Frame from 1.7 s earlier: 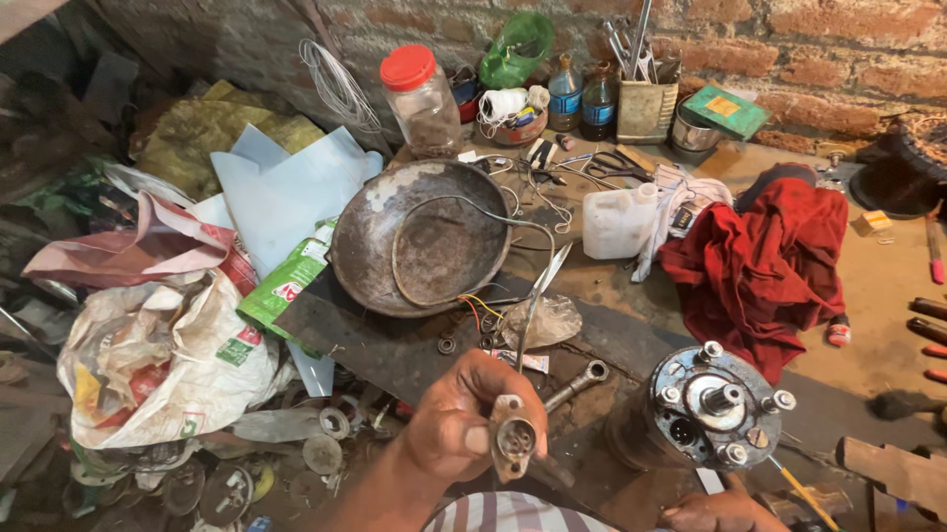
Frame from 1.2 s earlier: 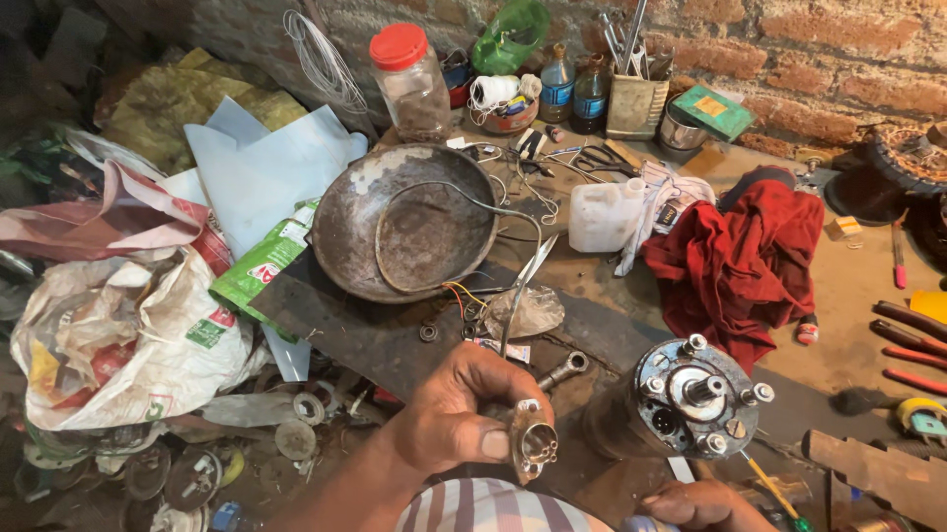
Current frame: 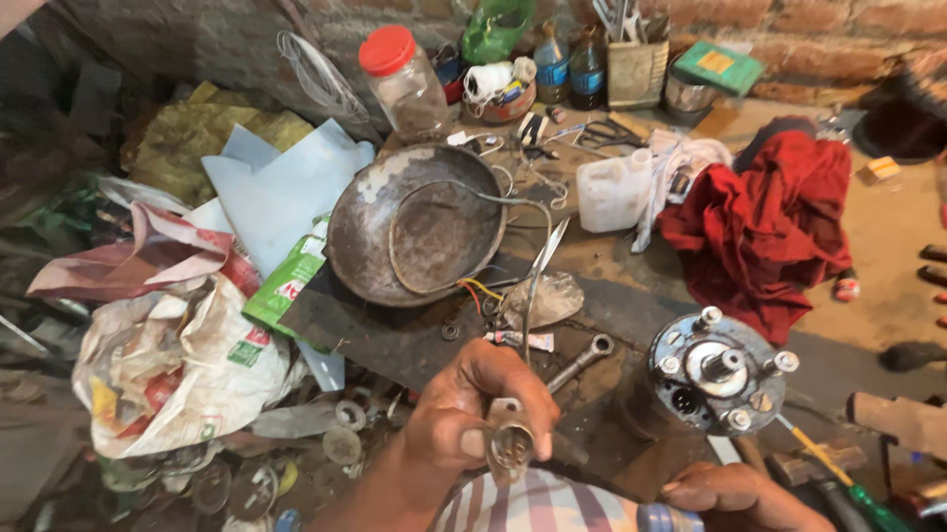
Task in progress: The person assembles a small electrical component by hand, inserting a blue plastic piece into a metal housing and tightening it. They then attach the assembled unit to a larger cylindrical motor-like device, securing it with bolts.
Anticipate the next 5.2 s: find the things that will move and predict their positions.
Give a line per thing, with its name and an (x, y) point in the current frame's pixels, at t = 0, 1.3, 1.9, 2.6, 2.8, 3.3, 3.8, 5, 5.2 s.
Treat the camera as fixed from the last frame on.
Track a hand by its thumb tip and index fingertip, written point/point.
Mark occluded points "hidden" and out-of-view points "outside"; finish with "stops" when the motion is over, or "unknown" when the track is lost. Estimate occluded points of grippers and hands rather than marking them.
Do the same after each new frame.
metal flanged connector housing with cable: (509, 442) (530, 439) (584, 443) (617, 440) (624, 435) (633, 431) (626, 430) (618, 452) (621, 456)
blue plastic cylindrical plug: (667, 520) (710, 500) (701, 481) (732, 459) (748, 452) (771, 430) (756, 434) (737, 463) (748, 464)
left hand: (475, 445)/(535, 448) (491, 439)/(552, 438) (545, 449)/(594, 431) (586, 455)/(623, 433) (600, 451)/(631, 432) (599, 461)/(621, 435) (598, 460)/(615, 435) (597, 489)/(594, 466) (610, 500)/(587, 466)
right hand: (744, 531)/(696, 494) (748, 515)/(739, 459) (721, 519)/(718, 448) (758, 481)/(744, 423) (770, 473)/(767, 418) (786, 457)/(790, 402) (772, 465)/(779, 409) (764, 493)/(756, 446) (771, 488)/(766, 444)

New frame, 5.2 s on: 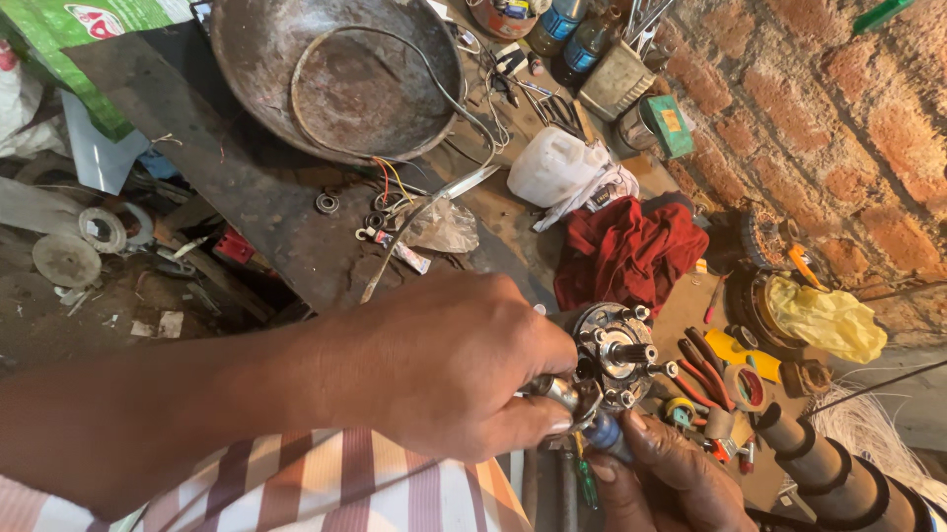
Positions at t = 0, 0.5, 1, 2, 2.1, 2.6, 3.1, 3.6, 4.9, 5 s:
metal flanged connector housing with cable: (574, 399) (554, 410) (533, 419) (522, 381) (517, 375) (502, 449) (496, 500) (526, 526) (510, 505) (511, 508)
blue plastic cylindrical plug: (604, 433) (578, 441) (561, 443) (555, 411) (550, 402) (501, 476) outside outside hidden hidden
left hand: (553, 433)/(527, 396) (527, 424)/(520, 405) (515, 428)/(513, 409) (514, 386)/(518, 387) (510, 379)/(513, 381) (487, 460)/(478, 442) (467, 524)/(487, 487) outside/(519, 503) outside outside
right hand: (609, 454)/(630, 423) (571, 451)/(597, 423) (557, 463)/(588, 433) (532, 458)/(573, 401) (573, 429)/(589, 425) (537, 525)/(554, 515) outside outside/(588, 455) outside/(544, 491) outside/(543, 496)

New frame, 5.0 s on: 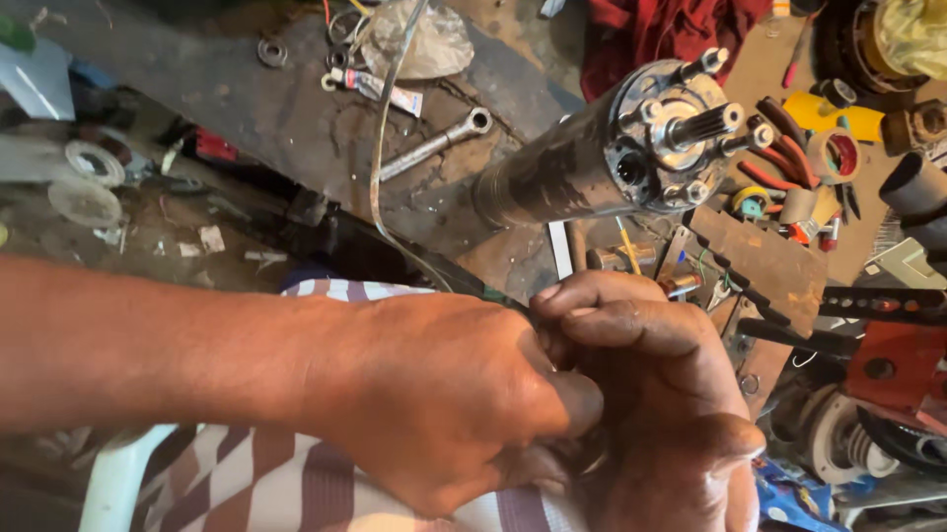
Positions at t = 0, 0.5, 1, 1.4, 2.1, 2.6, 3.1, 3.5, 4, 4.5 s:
metal flanged connector housing with cable: (556, 355) (566, 372) (577, 392) (582, 405) (582, 441) (572, 433) (497, 354) (399, 290) (216, 95) outside
blue plastic cylindrical plug: hidden hidden (618, 410) (624, 425) (621, 449) (609, 437) (531, 361) (436, 311) (263, 111) outside
small red and white glue tube: (383, 92) (383, 92) (383, 92) (383, 92) (383, 92) (383, 92) (383, 92) (383, 92) (383, 92) (364, 72)
left hand: (535, 489)/(534, 449) (537, 459)/(528, 413) (537, 432)/(535, 376) (544, 446)/(540, 393) (517, 470)/(552, 426) (521, 463)/(536, 413) (464, 384)/(486, 331) (362, 318)/(406, 273) (188, 115)/(209, 83) (94, 7)/outside
right hand: (759, 446)/(593, 334) (680, 394)/(590, 294) (556, 429)/(637, 352) (566, 433)/(625, 369) (579, 447)/(618, 388) (578, 439)/(624, 389) (517, 377)/(542, 333) (397, 336)/(433, 285) (340, 160)/(363, 137) (375, 98)/(381, 80)

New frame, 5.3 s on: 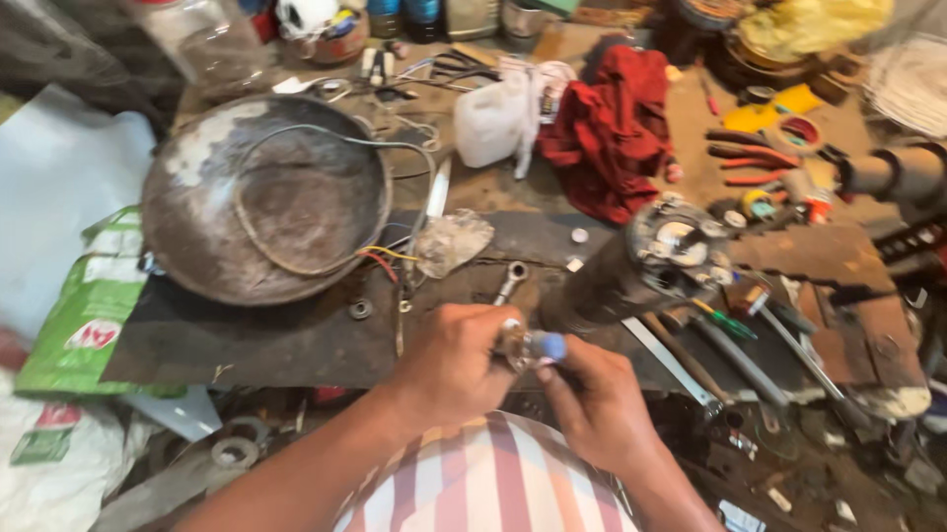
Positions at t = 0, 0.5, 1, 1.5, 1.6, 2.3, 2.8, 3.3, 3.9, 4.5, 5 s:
metal flanged connector housing with cable: (515, 344) (515, 321) (495, 205) (525, 262) (504, 253) (499, 339) (509, 338) (517, 353) (545, 349) (563, 347) (556, 348)
blue plastic cylindrical plug: (547, 346) (544, 311) (509, 196) (556, 257) (534, 242) (528, 335) (541, 339) (552, 350) (569, 354) (586, 352) (580, 353)
small red and white glue tube: (487, 316) (556, 349) (648, 388) (695, 343) (673, 305) (560, 330) (582, 335) (589, 342) (608, 343) (620, 340) (620, 341)
left hand: (529, 353)/(510, 344) (544, 328)/(533, 323) (520, 217)/(495, 215) (518, 276)/(517, 257) (500, 266)/(495, 247) (486, 360)/(489, 323) (494, 356)/(493, 334) (499, 372)/(511, 342) (527, 371)/(515, 352) (539, 367)/(522, 354) (536, 364)/(520, 350)
right hand: (547, 370)/(544, 357) (558, 360)/(556, 348) (643, 402)/(637, 394) (704, 357)/(698, 325) (682, 327)/(678, 295) (526, 359)/(530, 329) (537, 356)/(546, 337) (559, 365)/(563, 332) (643, 357)/(625, 327) (655, 351)/(642, 332) (672, 350)/(638, 332)

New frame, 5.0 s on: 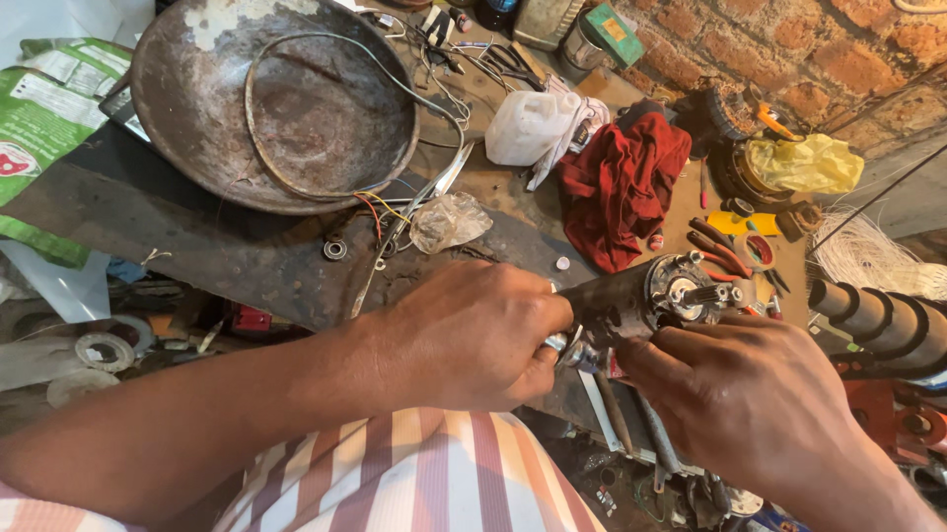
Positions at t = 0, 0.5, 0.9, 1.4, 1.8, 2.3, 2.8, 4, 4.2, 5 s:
metal flanged connector housing with cable: (570, 347) (573, 345) (572, 344) (569, 322) (567, 309) (561, 281) (538, 284) (515, 288) (523, 289) (541, 351)
blue plastic cylindrical plug: (592, 359) (594, 356) (591, 355) (589, 329) (591, 315) (589, 279) (568, 283) (542, 294) (548, 299) hidden
small red and white glue tube: (614, 364) (615, 363) (611, 358) (604, 348) (601, 340) (589, 313) (560, 316) hidden hidden hidden
left hand: (547, 356)/(532, 339) (550, 356)/(533, 339) (550, 355)/(529, 338) (556, 331)/(532, 318) (554, 319)/(531, 308) (555, 290)/(540, 282) (536, 293)/(528, 284) (511, 298)/(507, 286) (518, 301)/(512, 287) (525, 369)/(510, 343)
right hand: (658, 386)/(634, 361) (649, 392)/(631, 360) (640, 382)/(631, 359) (623, 368)/(642, 373) (616, 361)/(636, 376) (586, 319)/(610, 354) (550, 326)/(572, 350) (564, 435)/(585, 367) (536, 448)/(571, 339) (657, 462)/(560, 348)

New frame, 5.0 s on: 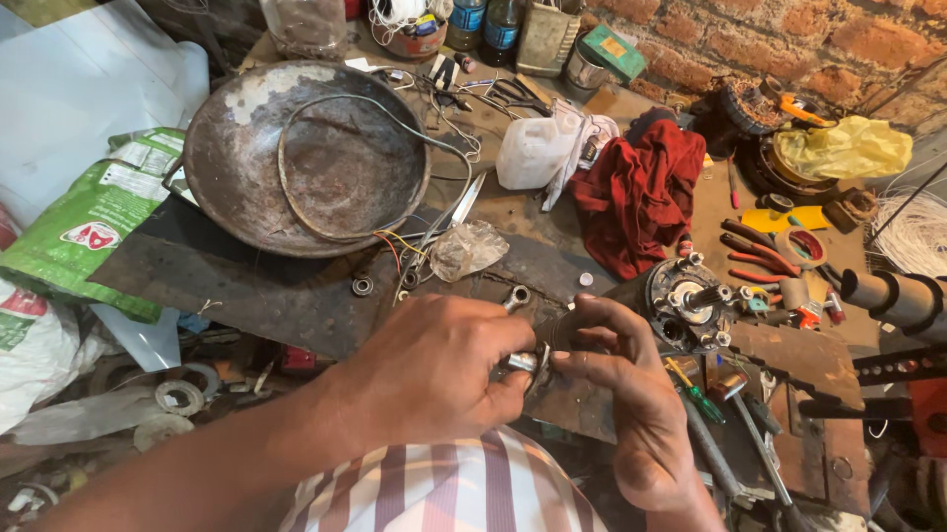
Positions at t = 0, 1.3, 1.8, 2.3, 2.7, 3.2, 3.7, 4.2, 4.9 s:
metal flanged connector housing with cable: (534, 364) (539, 325) (544, 324) (546, 330) (536, 311) (524, 289) (524, 277) (528, 282) (534, 357)
blue plastic cylindrical plug: hidden (568, 328) (572, 325) (566, 346) (565, 311) (548, 286) (549, 273) (554, 278) (562, 361)
left hand: (519, 382)/(503, 357) (531, 339)/(525, 328) (542, 335)/(529, 328) (541, 339)/(529, 329) (535, 322)/(531, 316) (510, 293)/(527, 305) (502, 279)/(515, 292) (506, 282)/(520, 296) (521, 373)/(521, 341)
right hand: (648, 466)/(561, 360) (692, 493)/(578, 358) (553, 463)/(569, 334) (559, 437)/(570, 323) (518, 425)/(555, 332) (515, 396)/(548, 306) (526, 398)/(552, 294) (542, 408)/(561, 297) (599, 428)/(579, 341)

